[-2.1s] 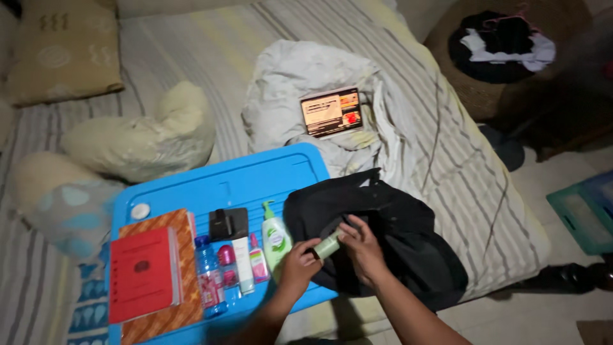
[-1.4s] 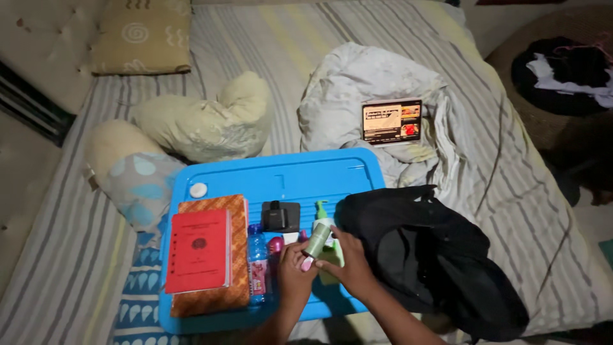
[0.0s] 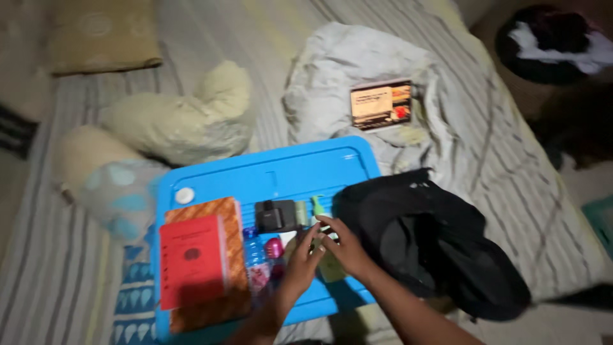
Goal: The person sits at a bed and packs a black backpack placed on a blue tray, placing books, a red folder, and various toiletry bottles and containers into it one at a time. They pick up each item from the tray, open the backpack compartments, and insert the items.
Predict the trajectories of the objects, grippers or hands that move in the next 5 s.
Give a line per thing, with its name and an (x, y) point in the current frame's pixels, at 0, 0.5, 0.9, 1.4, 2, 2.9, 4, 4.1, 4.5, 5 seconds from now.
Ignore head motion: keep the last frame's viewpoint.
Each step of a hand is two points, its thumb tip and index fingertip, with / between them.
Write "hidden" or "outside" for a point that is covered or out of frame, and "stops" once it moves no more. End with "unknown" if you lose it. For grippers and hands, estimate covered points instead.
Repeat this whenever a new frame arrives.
wristwatch with black strap: hidden hidden hidden (454, 253) (430, 252) (434, 271) (358, 249) (343, 246) (313, 261) (309, 273)
left hand: (322, 249)/(319, 226) (437, 223)/(440, 213) (468, 280)/(466, 258) (454, 275)/(451, 263) (431, 263)/(427, 264) (435, 273)/(436, 275) (359, 253)/(359, 251) (345, 253)/(348, 248) (306, 266)/(311, 258) (300, 280)/(302, 272)
right hand: (321, 239)/(317, 220) (448, 232)/(445, 210) (455, 241)/(450, 248) (487, 229)/(485, 224) (477, 255)/(472, 251) (465, 260)/(451, 270) (369, 272)/(375, 254) (361, 273)/(362, 261) (334, 276)/(332, 272) (314, 283)/(310, 271)

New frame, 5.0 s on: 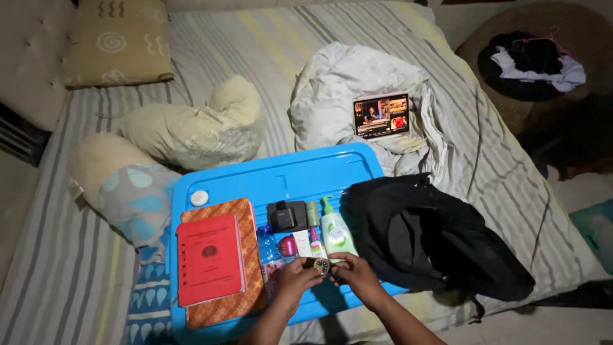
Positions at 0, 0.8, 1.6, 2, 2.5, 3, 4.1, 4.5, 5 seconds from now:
wristwatch with metal band: hidden hidden hidden hidden hidden (431, 258) (462, 251) (448, 248) (391, 236)
left hand: (318, 268)/(318, 262) (310, 270)/(309, 262) (326, 273)/(324, 256) (373, 256)/(371, 232) (483, 267)/(483, 234) (448, 252)/(437, 245) (480, 259)/(476, 256) (477, 251)/(475, 242) (411, 238)/(398, 239)
right hand: (332, 269)/(327, 259) (321, 265)/(315, 265) (332, 259)/(333, 253) (365, 246)/(353, 236) (495, 233)/(452, 219) (442, 249)/(441, 247) (496, 232)/(491, 229) (488, 231)/(469, 232) (422, 256)/(413, 243)

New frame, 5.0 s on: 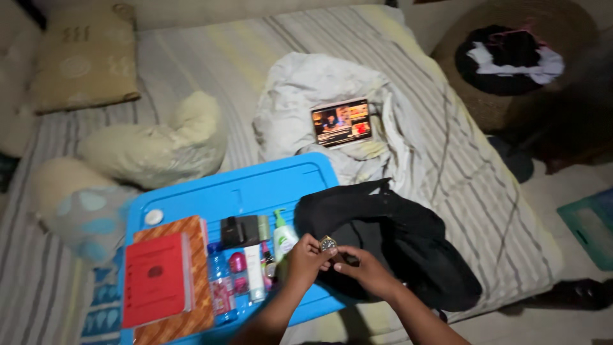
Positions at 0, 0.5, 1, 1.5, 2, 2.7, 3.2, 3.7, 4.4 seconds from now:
wristwatch with metal band: (328, 245) (285, 253) (261, 258) (258, 266) stops
left hand: (332, 249)/(320, 250) (276, 265)/(271, 253) (254, 269)/(248, 258) (245, 286)/(238, 257) (244, 280)/(243, 260) (359, 264)/(361, 227) (374, 217)/(388, 221) (404, 270)/(401, 264) (415, 274)/(407, 267)
right hand: (337, 268)/(332, 254) (278, 279)/(280, 275) (246, 270)/(248, 252) (243, 279)/(242, 262) (265, 266)/(265, 255) (374, 231)/(345, 218) (392, 243)/(391, 233) (443, 226)/(430, 237) (451, 233)/(441, 247)

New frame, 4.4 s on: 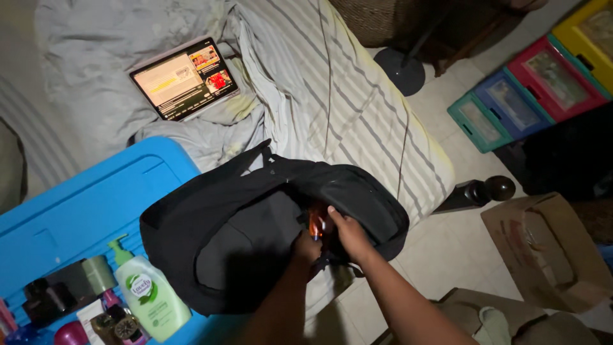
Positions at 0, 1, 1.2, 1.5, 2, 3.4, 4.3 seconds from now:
orange bottle with blue cap: (315, 224) (273, 262) (243, 272) (194, 302) (106, 306) (127, 280) (127, 280)
left hand: (319, 243)/(310, 235) (252, 269)/(239, 241) (232, 278)/(242, 262) (177, 309)/(188, 287) outside/(73, 326) outside (282, 302)/(280, 276)
right hand: (333, 209)/(328, 225) (295, 272)/(290, 259) (263, 295)/(263, 281) (201, 333)/(206, 316) (115, 335)/(119, 314) (104, 321)/(60, 326) (307, 230)/(299, 236)

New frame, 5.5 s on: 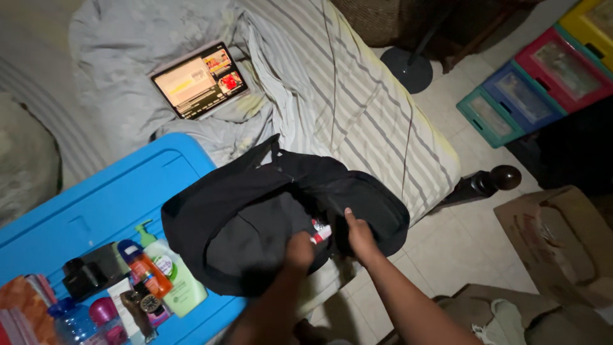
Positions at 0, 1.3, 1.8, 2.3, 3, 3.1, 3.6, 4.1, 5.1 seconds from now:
small red and white tube: (321, 233) (253, 257) (196, 286) (126, 314) (119, 317) (115, 318) stops
black backpack: (283, 218) (272, 227) (272, 227) (272, 227) (272, 227) (272, 227) (272, 227) (269, 222) (283, 222)
left hand: (310, 239)/(308, 240) (204, 280)/(213, 275) (125, 322)/(133, 304) outside/(88, 340) outside outside (150, 323)/(152, 305) (270, 282)/(270, 254) (313, 216)/(306, 214)
right hand: (349, 210)/(351, 235) (258, 276)/(252, 280) (183, 320)/(182, 318) outside outside outside (152, 318)/(153, 306) (284, 241)/(291, 229) (335, 193)/(340, 200)

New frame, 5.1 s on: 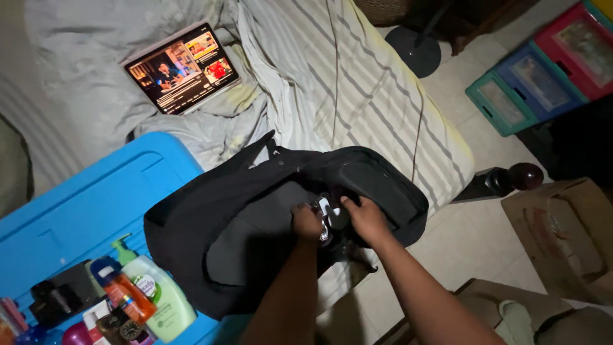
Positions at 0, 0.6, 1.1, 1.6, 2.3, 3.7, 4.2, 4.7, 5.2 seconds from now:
square glass perfume bottle with white label: (326, 217) (321, 225) (278, 257) (191, 321) outside outside outside stops
left hand: (315, 215)/(308, 213) (311, 226)/(306, 222) (259, 283)/(260, 262) outside/(158, 333) outside outside outside outside (192, 292)/(235, 264)
right hand: (344, 198)/(348, 205) (334, 223)/(331, 225) (294, 274)/(282, 260) outside outside outside outside outside (234, 297)/(242, 255)

